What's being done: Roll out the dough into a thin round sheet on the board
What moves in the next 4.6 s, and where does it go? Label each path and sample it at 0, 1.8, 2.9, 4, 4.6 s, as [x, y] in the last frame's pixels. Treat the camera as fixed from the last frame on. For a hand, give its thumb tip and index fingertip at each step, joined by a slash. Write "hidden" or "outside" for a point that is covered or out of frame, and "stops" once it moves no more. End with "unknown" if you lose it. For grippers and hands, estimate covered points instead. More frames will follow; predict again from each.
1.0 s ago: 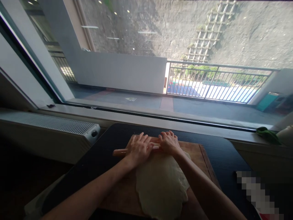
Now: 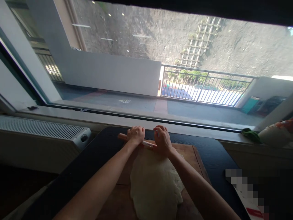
wooden rolling pin with red label: [143, 143] [161, 134] [236, 154] [184, 151] [180, 166]
pale dough sheet: [156, 182] hidden [164, 195] [153, 175] [151, 178]
right hand: [157, 131]/[154, 129] [169, 148]/[166, 143] [222, 176]/[216, 166] [183, 157]/[184, 156] [185, 165]/[184, 161]

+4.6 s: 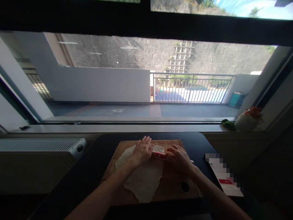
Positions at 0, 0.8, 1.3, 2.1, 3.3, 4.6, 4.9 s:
wooden rolling pin with red label: [165, 156] [167, 150] [166, 150] [165, 149] [166, 149] [167, 161] [168, 152]
left hand: [152, 146]/[150, 140] [156, 140]/[154, 136] [153, 140]/[152, 135] [152, 136]/[150, 133] [153, 138]/[151, 134] [152, 167]/[153, 153] [158, 149]/[156, 141]
right hand: [168, 154]/[168, 152] [174, 144]/[175, 140] [175, 143]/[175, 139] [174, 141]/[175, 139] [174, 143]/[174, 141] [176, 165]/[176, 153] [175, 147]/[177, 142]

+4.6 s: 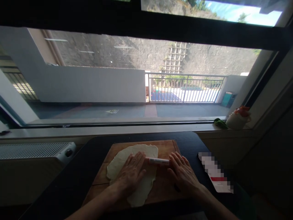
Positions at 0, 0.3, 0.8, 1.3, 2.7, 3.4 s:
wooden rolling pin with red label: [161, 162] [162, 153] [163, 147] [161, 146] [162, 143] [161, 146]
left hand: [145, 169]/[147, 154] [151, 150]/[150, 141] [155, 144]/[152, 137] [154, 137]/[152, 134] [153, 130]/[151, 132] [153, 137]/[152, 136]
right hand: [170, 166]/[169, 154] [169, 148]/[171, 142] [170, 139]/[171, 138] [169, 137]/[170, 138] [168, 134]/[168, 130] [168, 141]/[168, 138]

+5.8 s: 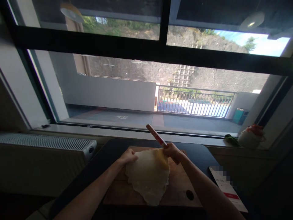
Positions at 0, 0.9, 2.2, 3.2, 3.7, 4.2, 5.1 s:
wooden rolling pin with red label: [163, 144] [183, 159] [182, 168] [181, 170] [180, 170] [180, 169] [181, 166]
pale dough sheet: [149, 174] [159, 169] [155, 180] [154, 183] stops
left hand: [139, 158]/[137, 158] [148, 166]/[141, 172] [147, 192]/[151, 180] [172, 156]/[172, 148] [171, 153]/[171, 147] [170, 154]/[170, 148] [173, 148]/[171, 143]
right hand: [163, 152]/[163, 150] [179, 166]/[181, 164] [187, 179]/[188, 179] [187, 170]/[187, 163] [186, 171]/[186, 164] [185, 171]/[185, 164] [186, 163]/[187, 157]

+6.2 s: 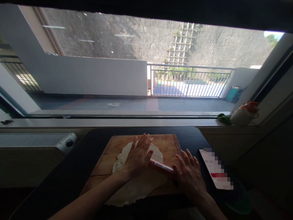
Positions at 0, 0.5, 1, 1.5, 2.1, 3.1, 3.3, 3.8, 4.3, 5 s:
wooden rolling pin with red label: [164, 168] [169, 160] [168, 156] [170, 152] [170, 152] [161, 167] [154, 159] [144, 156] [145, 154] [146, 148]
left hand: [151, 153]/[153, 141] [160, 135]/[157, 129] [161, 132]/[158, 127] [162, 130]/[161, 126] [163, 138]/[161, 132] [143, 174]/[151, 163] [136, 164]/[142, 157] [137, 150]/[138, 140] [137, 148]/[138, 140] [140, 139]/[139, 133]
right hand: [176, 166]/[176, 155] [179, 151]/[179, 147] [175, 149]/[176, 145] [172, 142]/[172, 141] [172, 143]/[172, 139] [171, 157]/[167, 153] [165, 147]/[163, 142] [156, 146]/[155, 140] [154, 145]/[156, 139] [154, 136]/[156, 135]

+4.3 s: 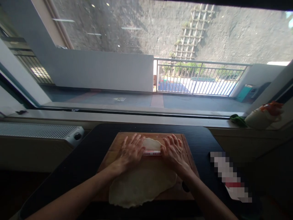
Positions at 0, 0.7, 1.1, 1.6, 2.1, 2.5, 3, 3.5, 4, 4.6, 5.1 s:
wooden rolling pin with red label: [152, 153] [153, 146] [151, 148] [151, 147] [151, 147] [152, 140] [153, 139] [153, 137] [153, 136] [154, 136] [154, 133]
left hand: [144, 147]/[146, 137] [147, 137]/[146, 131] [146, 147]/[149, 137] [147, 145]/[150, 137] [147, 139]/[149, 134] [149, 130]/[148, 128] [149, 128]/[148, 128] [150, 126]/[148, 127] [149, 124]/[147, 125] [150, 125]/[147, 127] [148, 119]/[146, 122]
right hand: [163, 145]/[164, 138] [162, 134]/[164, 133] [161, 141]/[163, 137] [161, 139]/[163, 136] [162, 137]/[163, 135] [163, 129]/[165, 130] [164, 127]/[166, 127] [165, 124]/[165, 124] [165, 124]/[165, 125] [165, 125]/[165, 127] [165, 121]/[164, 121]

